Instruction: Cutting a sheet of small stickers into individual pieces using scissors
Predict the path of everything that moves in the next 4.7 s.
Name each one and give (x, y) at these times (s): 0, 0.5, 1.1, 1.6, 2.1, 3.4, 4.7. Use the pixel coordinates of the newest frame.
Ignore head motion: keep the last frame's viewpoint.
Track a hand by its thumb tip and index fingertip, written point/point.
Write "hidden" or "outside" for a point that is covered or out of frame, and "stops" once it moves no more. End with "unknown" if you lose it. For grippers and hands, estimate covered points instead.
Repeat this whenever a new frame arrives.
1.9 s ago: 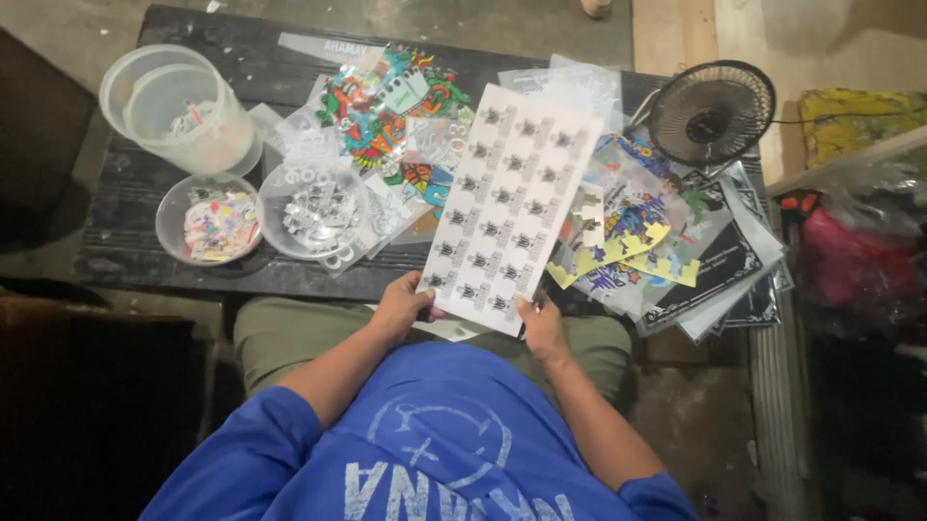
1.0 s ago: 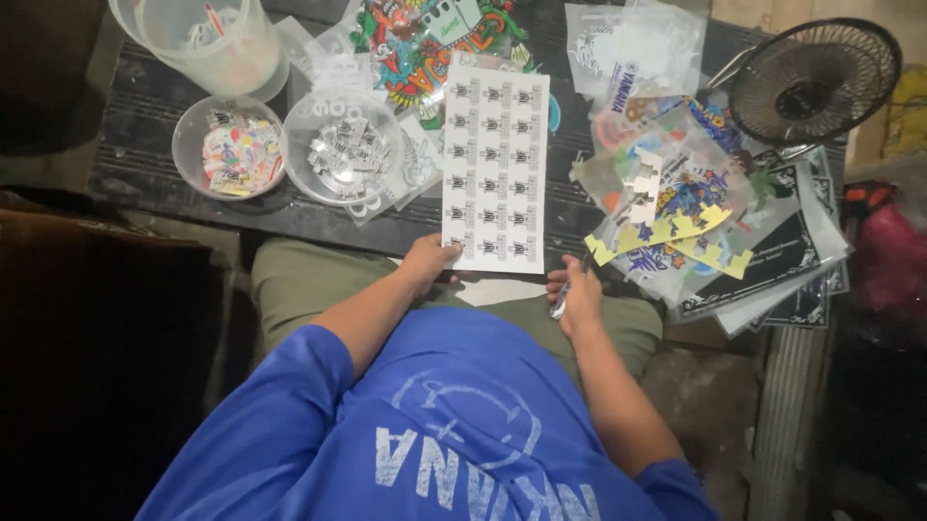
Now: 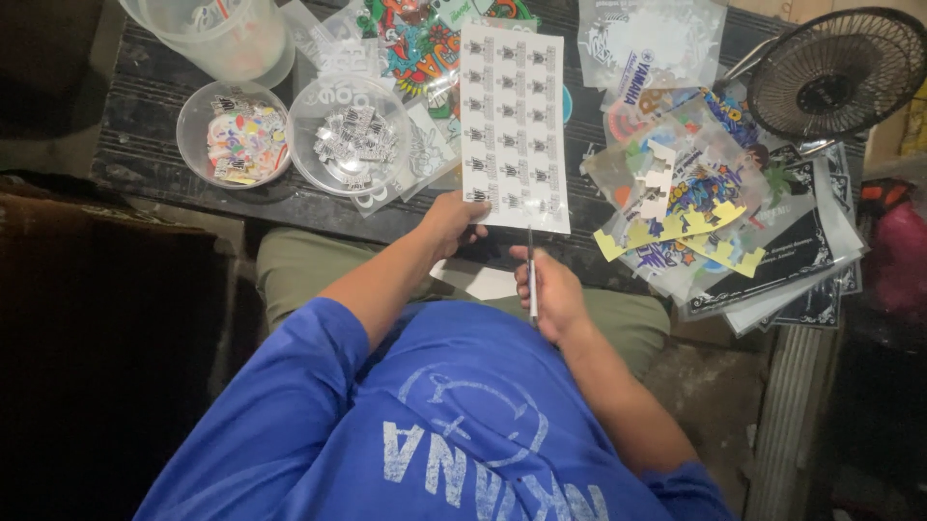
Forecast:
white sticker sheet with black logos: (514, 129) (509, 137) (505, 141) (508, 139) (503, 140) stops
small scissors: (532, 278) (515, 281) (515, 282) (514, 282) (512, 283) (491, 272) (494, 271)
left hand: (487, 207)/(481, 200) (489, 227)/(481, 217) (485, 238)/(475, 228) (488, 231)/(482, 228) (490, 235)/(482, 228) (485, 235)/(480, 234) (484, 236)/(480, 236)
right hand: (536, 253)/(515, 252) (511, 262)/(494, 261) (512, 266)/(496, 267) (514, 263)/(493, 269) (510, 267)/(492, 270) (491, 251)/(480, 267) (493, 251)/(477, 260)

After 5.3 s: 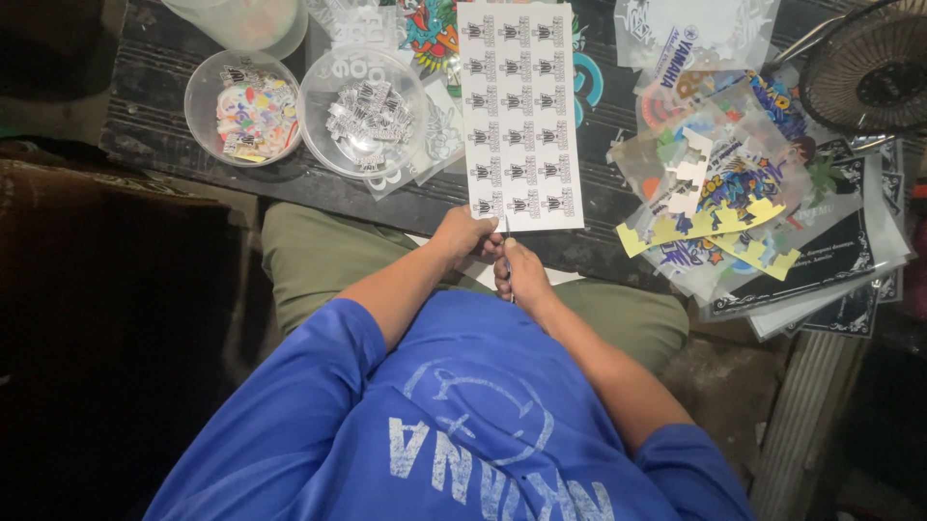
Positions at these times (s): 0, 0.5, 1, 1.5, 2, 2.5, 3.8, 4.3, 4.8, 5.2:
white sticker sheet with black logos: (520, 116) (517, 116) (516, 114) (515, 115) (458, 123) (473, 122) (504, 114) (519, 116) stops
small scissors: (510, 260) (510, 260) (509, 261) (510, 261) (576, 269) (502, 277) (510, 261) stops
left hand: (500, 223)/(494, 223) (497, 225)/(494, 221) (500, 222)/(495, 220) (500, 223)/(496, 220) (448, 231)/(444, 231) (467, 224)/(462, 221) (491, 213)/(486, 207) (502, 219)/(497, 213) stops
right hand: (511, 238)/(496, 256) (510, 240)/(496, 257) (509, 241)/(494, 255) (509, 242)/(493, 256) (572, 273)/(560, 269) (501, 260)/(482, 269) (510, 242)/(492, 251) stops

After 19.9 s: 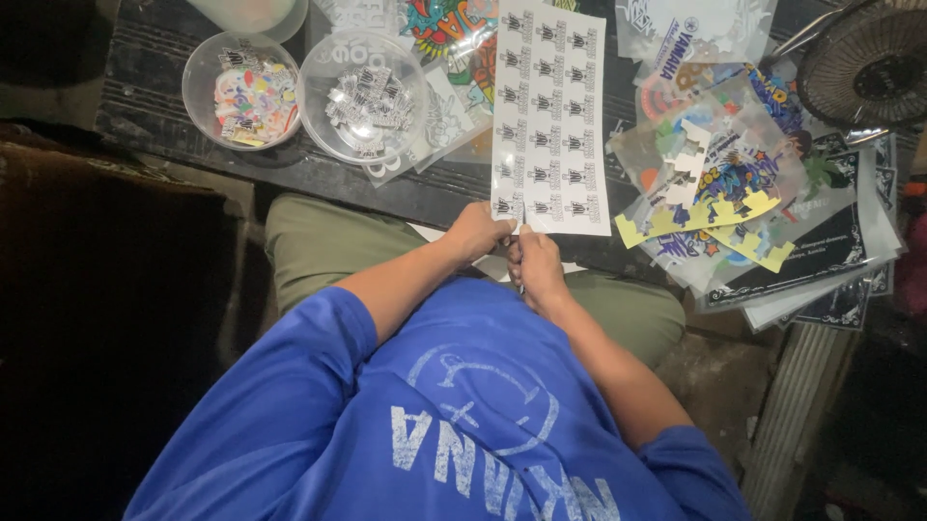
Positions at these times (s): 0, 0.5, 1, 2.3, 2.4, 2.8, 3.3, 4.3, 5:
white sticker sheet with black logos: (549, 120) (550, 121) (549, 121) (550, 118) (550, 121) (541, 127) (530, 123) (542, 145) (531, 136)
left hand: (515, 227)/(511, 228) (518, 226)/(510, 229) (517, 227)/(510, 230) (519, 230)/(511, 223) (519, 226)/(508, 212) (513, 203)/(502, 190) (504, 196)/(492, 188) (522, 217)/(508, 203) (519, 208)/(504, 196)
right hand: (525, 225)/(512, 252) (526, 225)/(514, 254) (526, 227)/(513, 255) (526, 225)/(515, 257) (528, 224)/(515, 257) (526, 231)/(510, 264) (541, 234)/(522, 233) (532, 235)/(512, 255) (529, 238)/(515, 258)

